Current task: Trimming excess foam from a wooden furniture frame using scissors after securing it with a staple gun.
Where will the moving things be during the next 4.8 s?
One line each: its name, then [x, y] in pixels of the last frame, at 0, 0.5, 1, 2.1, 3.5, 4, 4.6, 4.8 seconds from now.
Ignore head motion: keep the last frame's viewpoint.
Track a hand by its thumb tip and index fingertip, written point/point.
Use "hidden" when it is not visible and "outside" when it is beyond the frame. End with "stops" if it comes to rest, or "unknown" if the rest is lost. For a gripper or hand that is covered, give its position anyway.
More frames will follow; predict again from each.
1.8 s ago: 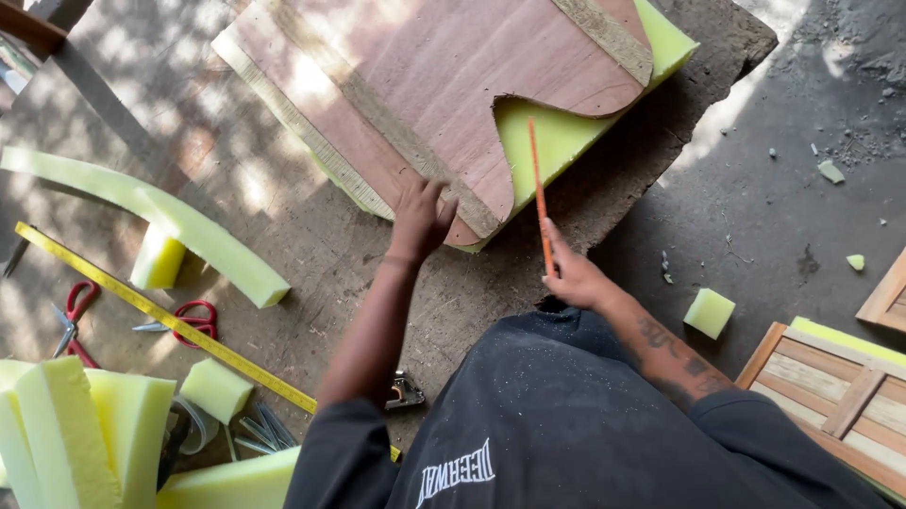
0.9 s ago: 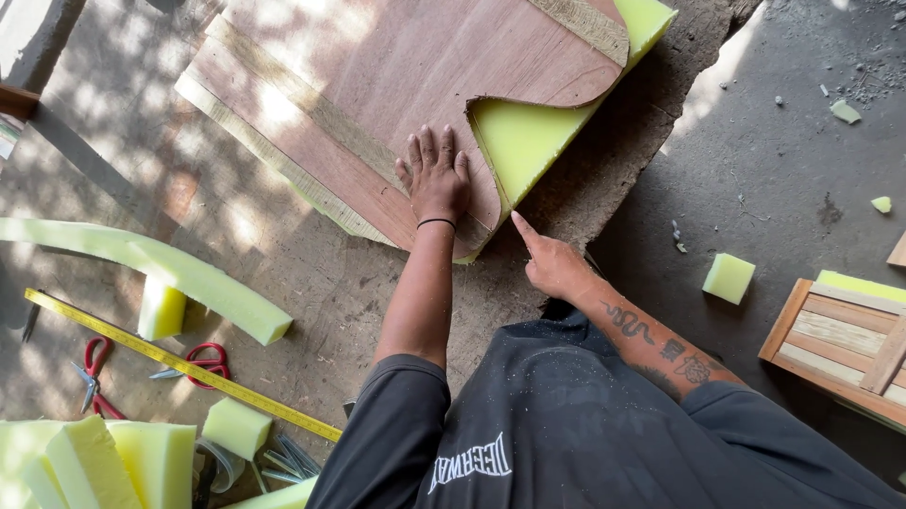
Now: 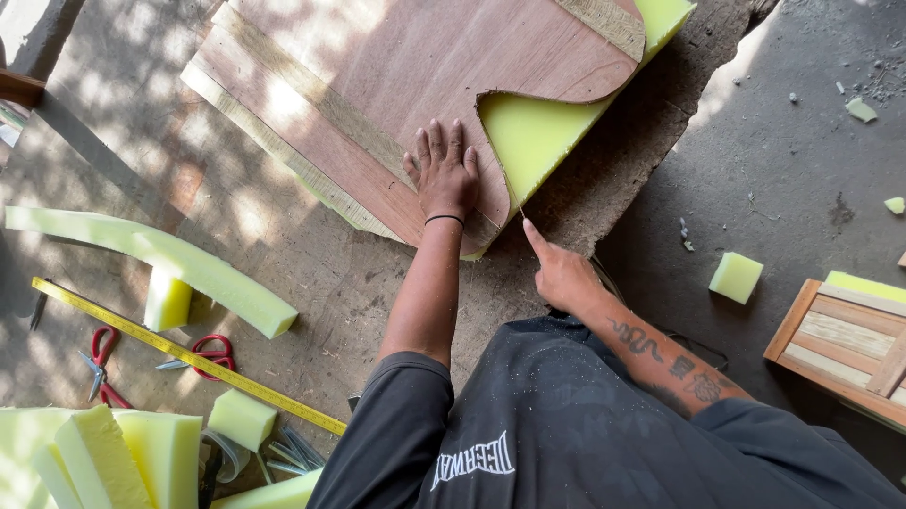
orange hacksaw blade: [518, 206] [510, 200] [518, 192] hidden [650, 172] [613, 111] [610, 103] [598, 105]
left hand: [472, 148]/[456, 125] [472, 150]/[456, 126] [471, 150]/[456, 126] [471, 150]/[455, 125] [525, 155]/[503, 126] [558, 124]/[515, 117] [546, 112]/[506, 109] [545, 113]/[506, 109]
right hand: [545, 269]/[526, 220] [540, 260]/[523, 212] [550, 268]/[532, 221] [539, 252]/[524, 215] [765, 221]/[717, 195] [666, 127]/[629, 108] [675, 120]/[633, 105] [653, 120]/[612, 107]

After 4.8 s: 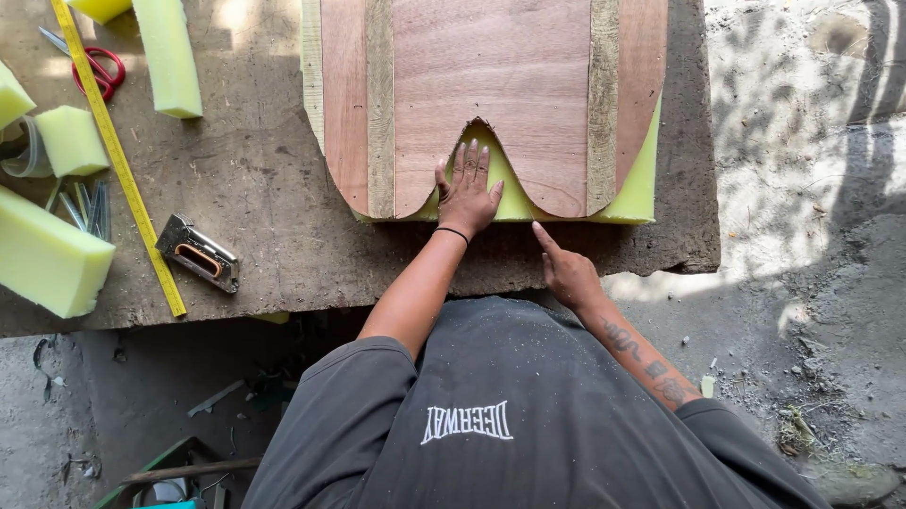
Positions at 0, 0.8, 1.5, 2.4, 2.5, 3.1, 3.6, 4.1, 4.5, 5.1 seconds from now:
orange hacksaw blade: [531, 215] [536, 212] [531, 212] hidden hidden [641, 328] [660, 150] [668, 111] stops
left hand: [503, 182]/[486, 151] [505, 183]/[488, 150] [503, 184]/[488, 150] [502, 188]/[487, 153] [502, 189]/[487, 154] [539, 174]/[544, 144] [612, 123]/[608, 90] stops
right hand: [548, 261]/[536, 226] [562, 272]/[551, 238] [546, 243]/[531, 214] [539, 249]/[529, 225] [548, 264]/[537, 237] [636, 410]/[648, 377] [628, 209]/[648, 182] [640, 170]/[653, 140] [638, 175]/[648, 145] [631, 184]/[642, 157]

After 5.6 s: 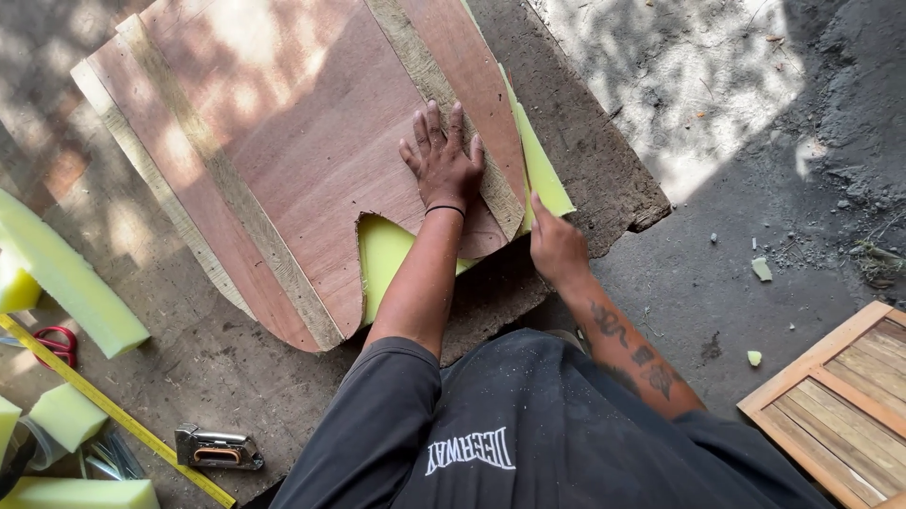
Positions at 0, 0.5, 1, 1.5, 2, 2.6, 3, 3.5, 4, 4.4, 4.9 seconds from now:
orange hacksaw blade: [525, 163] [526, 204] [527, 199] [529, 197] [573, 340] [827, 433] [726, 329] [537, 120] [523, 66] [513, 59] [509, 100]
long tapered yellow foam wedge: [545, 173] [545, 173] [545, 173] [545, 173] [545, 173] [500, 115] [572, 151] stops
left hand: [478, 138]/[457, 106] [478, 139]/[457, 107] [477, 139]/[456, 107] [477, 140]/[457, 109] [497, 151]/[481, 116] [480, 117]/[488, 117] [508, 135]/[497, 118] [500, 149]/[487, 117] [503, 159]/[488, 122] stops
right hand: [536, 218]/[532, 191] [541, 265]/[535, 231] [534, 251]/[530, 221] [532, 230]/[527, 199] [600, 423]/[598, 392] [734, 440]/[764, 427] [683, 339]/[696, 319] [530, 187]/[526, 153] [521, 165]/[522, 126] [520, 160]/[520, 122] [523, 190]/[521, 158]

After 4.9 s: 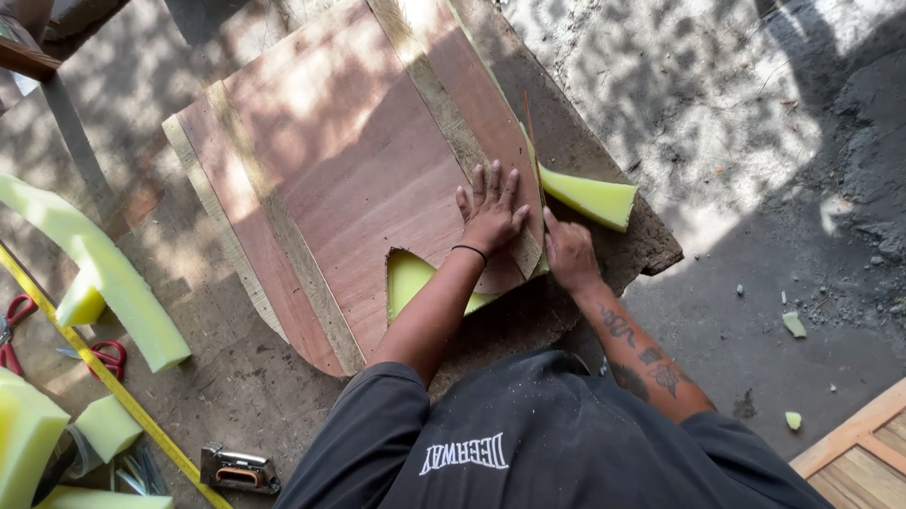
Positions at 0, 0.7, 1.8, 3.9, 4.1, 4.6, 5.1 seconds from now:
orange hacksaw blade: [534, 153] [540, 195] [761, 279] [364, 184] stops
red-handled scissors: [99, 356] [99, 356] [99, 356] [19, 420] outside [310, 375] [435, 238]
long tapered yellow foam wedge: [592, 198] [592, 198] [570, 340] hidden hidden hidden hidden
left hand: [529, 208]/[515, 172] [529, 208]/[516, 173] [554, 367]/[559, 326] outside/[6, 432] outside [277, 406]/[291, 404] [437, 294]/[426, 278]
right hand: [546, 232]/[544, 203] [553, 247]/[547, 219] [715, 368]/[743, 350] [535, 437]/[543, 413] [413, 393]/[421, 359] [327, 407]/[311, 359] [453, 278]/[430, 235]

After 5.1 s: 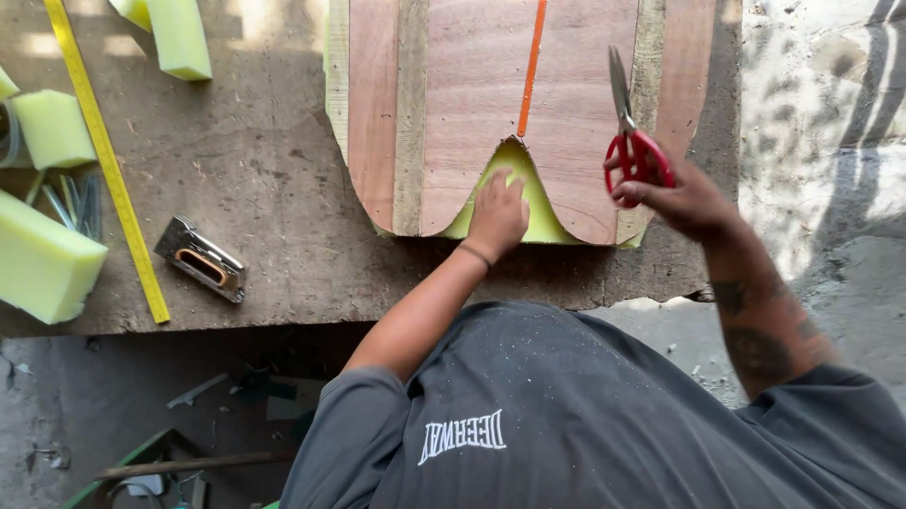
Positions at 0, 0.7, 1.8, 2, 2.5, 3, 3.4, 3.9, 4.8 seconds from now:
red-handled scissors: [631, 144] [569, 134] [529, 138] [543, 158] [677, 274] [585, 238] [406, 274] [292, 326] [214, 248]
triangular yellow foam piece: [512, 201] [512, 201] [512, 201] [512, 201] [487, 261] [381, 357] [271, 473] [232, 365] [232, 365]
left hand: [527, 202]/[524, 181] [533, 183]/[529, 163] [530, 198]/[526, 174] [532, 204]/[525, 176] [544, 250]/[509, 239] [374, 312]/[366, 339] [281, 436]/[282, 459] [164, 388]/[187, 392] [301, 457]/[317, 464]
right hand: [621, 194]/[620, 139] [560, 152]/[580, 138] [528, 155]/[548, 152] [550, 164]/[574, 163] [659, 273]/[659, 282] [583, 247]/[577, 222] [438, 282]/[429, 246] [344, 318]/[337, 276] [268, 243]/[271, 226]

